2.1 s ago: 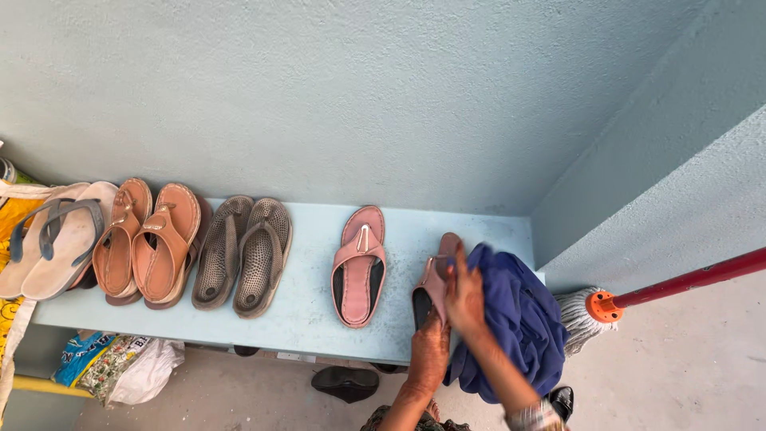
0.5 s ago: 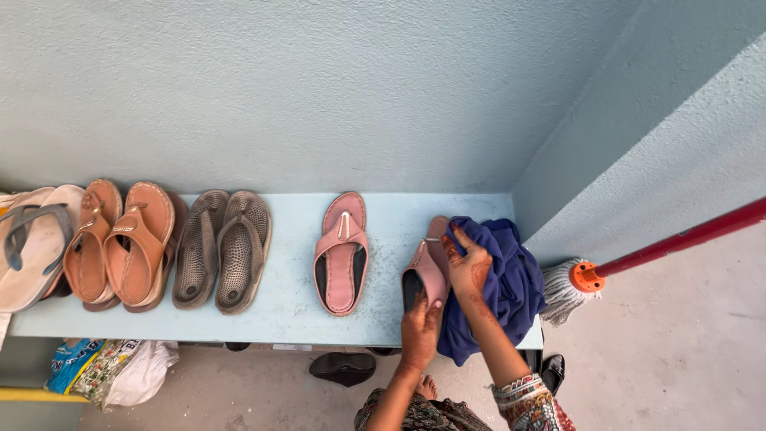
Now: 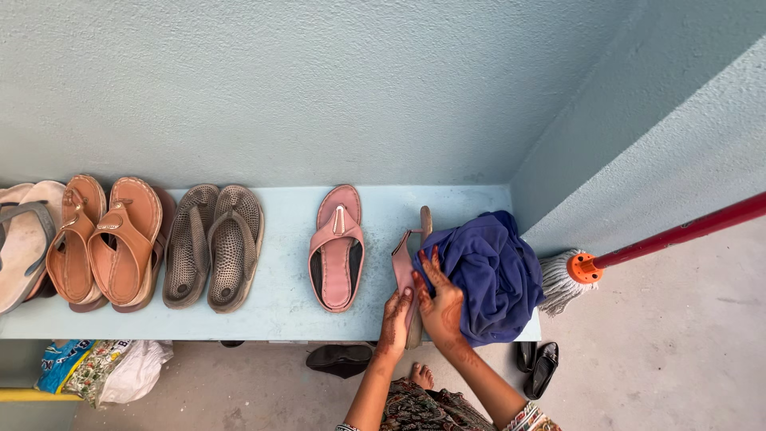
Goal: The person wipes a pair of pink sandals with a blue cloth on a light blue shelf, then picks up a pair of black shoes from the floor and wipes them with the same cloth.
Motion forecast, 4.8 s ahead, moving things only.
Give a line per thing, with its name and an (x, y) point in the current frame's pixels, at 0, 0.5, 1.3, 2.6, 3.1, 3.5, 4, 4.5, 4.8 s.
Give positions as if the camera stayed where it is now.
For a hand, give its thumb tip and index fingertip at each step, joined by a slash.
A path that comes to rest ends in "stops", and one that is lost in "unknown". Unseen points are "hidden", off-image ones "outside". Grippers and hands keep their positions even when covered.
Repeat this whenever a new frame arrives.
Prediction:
pink sandal: (412, 275) (401, 261) (396, 270) (395, 270) (397, 277) (398, 277) (401, 272) (424, 274) (423, 256)
blue cloth: (486, 278) (477, 281) (467, 289) (478, 282) (482, 253) (483, 267) (480, 275) (500, 281) (493, 281)
left hand: (407, 291)/(420, 285) (377, 289)/(383, 284) (366, 285)/(383, 280) (379, 291)/(388, 283) (380, 293)/(387, 287) (379, 290)/(388, 284) (376, 286)/(386, 281) (392, 286)/(405, 266) (397, 270)/(408, 260)
right hand: (421, 277)/(423, 253) (400, 325)/(392, 295) (418, 373)/(400, 347) (394, 297)/(392, 268) (411, 218)/(418, 200) (416, 267)/(417, 243) (466, 289)/(446, 285) (477, 242)/(471, 222) (446, 291)/(444, 263)

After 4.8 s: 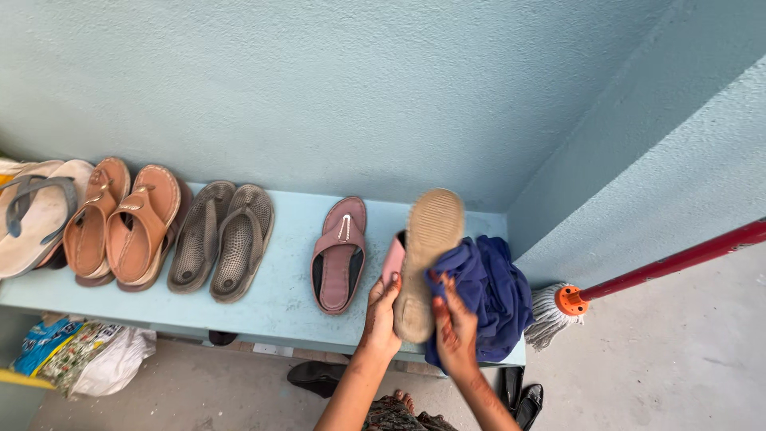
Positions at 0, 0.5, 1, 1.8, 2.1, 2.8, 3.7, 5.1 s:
pink sandal: (423, 263) (392, 249) (398, 260) (399, 278) (396, 274) (422, 260) (433, 242) (433, 242)
blue cloth: (486, 297) (474, 304) (468, 300) (471, 301) (477, 300) (492, 313) (466, 299) (449, 295)
left hand: (396, 277)/(407, 269) (381, 258)/(387, 246) (389, 280)/(398, 269) (381, 285)/(392, 272) (374, 278)/(385, 266) (423, 304)/(432, 270) (319, 278)/(309, 271) (313, 267)/(310, 271)
right hand: (441, 302)/(441, 275) (430, 355)/(416, 328) (415, 319)/(405, 290) (425, 354)/(416, 334) (447, 344)/(448, 327) (607, 344)/(597, 325) (368, 272)/(360, 276) (320, 294)/(325, 274)

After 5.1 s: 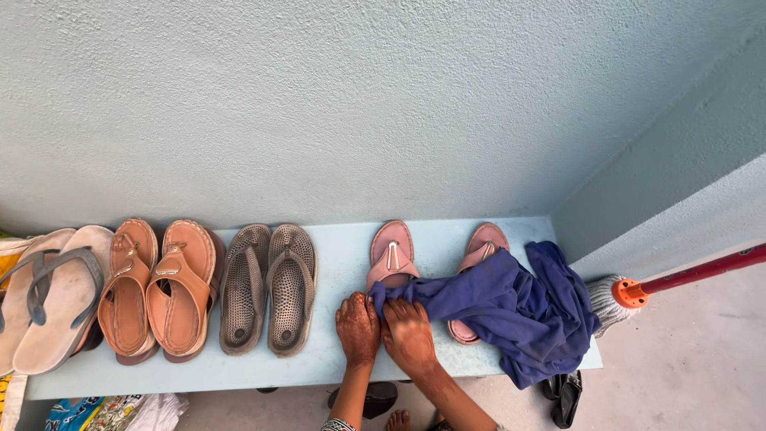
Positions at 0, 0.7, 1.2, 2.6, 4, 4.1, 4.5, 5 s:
pink sandal: (393, 274) (393, 277) (392, 275) (395, 279) (396, 279) (397, 284) (397, 285) (400, 303)
left hand: (370, 298)/(366, 301) (370, 300)/(368, 303) (370, 304)/(365, 298) (372, 301)/(371, 300) (376, 299)/(372, 298) (376, 299)/(370, 293) (370, 295)/(364, 281) (406, 305)/(387, 298)
right hand: (385, 326)/(386, 304) (364, 312)/(393, 282) (369, 297)/(380, 288) (363, 296)/(381, 295) (391, 339)/(390, 311) (419, 367)/(395, 333) (446, 388)/(425, 364) (510, 385)/(491, 361)

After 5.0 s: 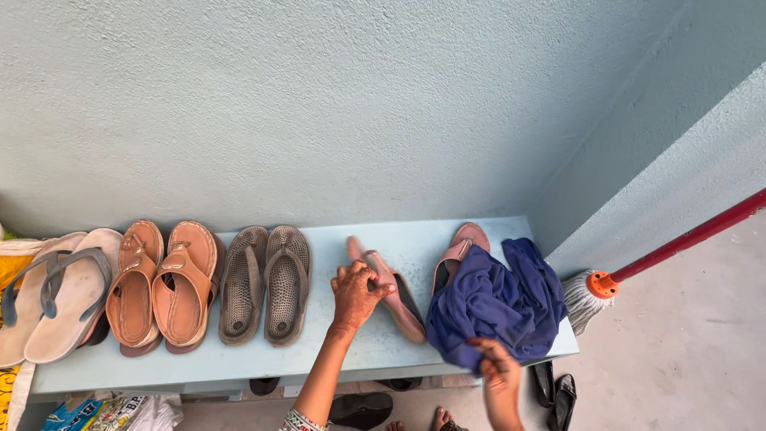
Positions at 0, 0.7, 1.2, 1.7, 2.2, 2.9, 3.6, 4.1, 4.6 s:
pink sandal: (388, 290) (369, 284) (367, 282) (350, 292) (352, 292) (352, 299) stops
left hand: (393, 292)/(376, 286) (379, 280)/(364, 280) (373, 274)/(363, 277) (345, 294)/(340, 292) (342, 296)/(341, 294) (341, 298)/(340, 295) (346, 298)/(345, 299) (346, 298)/(345, 296) (353, 286)/(333, 281)
right hand: (491, 361)/(475, 343) (468, 309)/(464, 298) (383, 336)/(381, 293) (356, 335)/(358, 270) (368, 342)/(356, 310) (370, 298)/(372, 278) (370, 348)/(362, 329) (384, 372)/(374, 357) (427, 345)/(426, 331)

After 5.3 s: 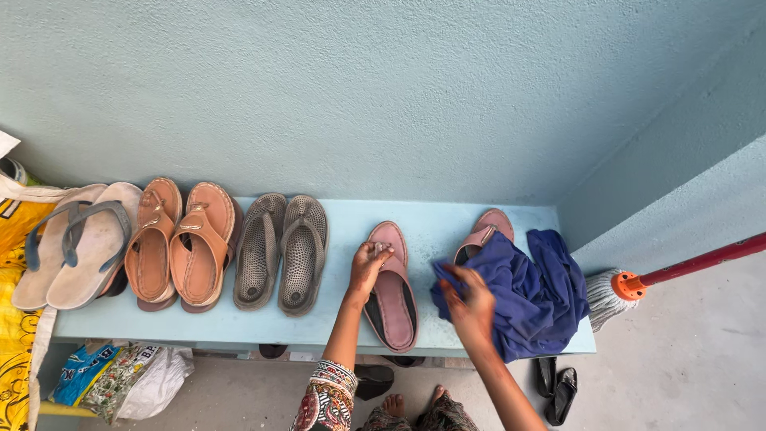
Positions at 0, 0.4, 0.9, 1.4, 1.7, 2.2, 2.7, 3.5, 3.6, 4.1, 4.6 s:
right hand: (445, 281)/(448, 266) (395, 270)/(389, 255) (415, 305)/(413, 282) (418, 307)/(424, 308) (404, 289)/(414, 276) (417, 298)/(422, 297) (413, 288)/(430, 295) (383, 323)/(373, 305) (385, 325)/(375, 311) (411, 317)/(400, 299) (413, 321)/(412, 310)

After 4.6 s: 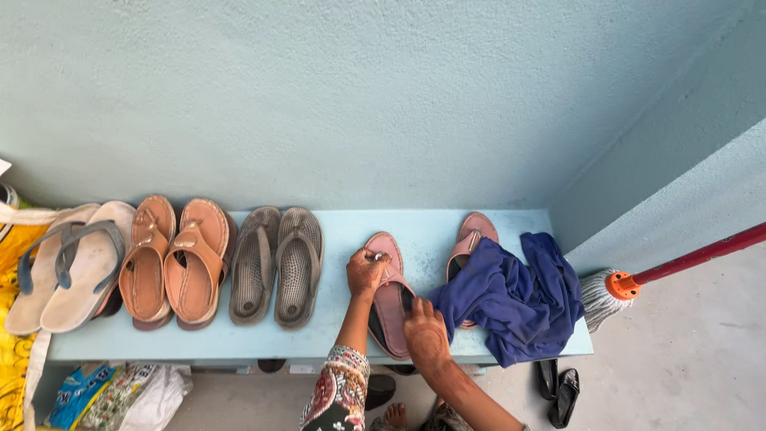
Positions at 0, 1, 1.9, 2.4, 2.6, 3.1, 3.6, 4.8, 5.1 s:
pink sandal: (390, 295) (386, 287) (385, 277) (382, 280) (384, 278) (384, 284) (384, 284) (387, 296) (375, 321)
left hand: (389, 256)/(379, 261) (363, 300)/(358, 298) (369, 303)/(355, 287) (370, 303)/(359, 287) (368, 303)/(359, 287) (368, 307)/(358, 288) (364, 308)/(356, 290) (379, 281)/(382, 285) (374, 301)/(380, 307)
right hand: (415, 331)/(414, 320) (366, 346)/(387, 295) (359, 298)/(379, 266) (366, 320)/(372, 284) (376, 334)/(374, 292) (379, 361)/(377, 305) (401, 365)/(381, 321) (545, 267)/(545, 249) (425, 307)/(416, 290)

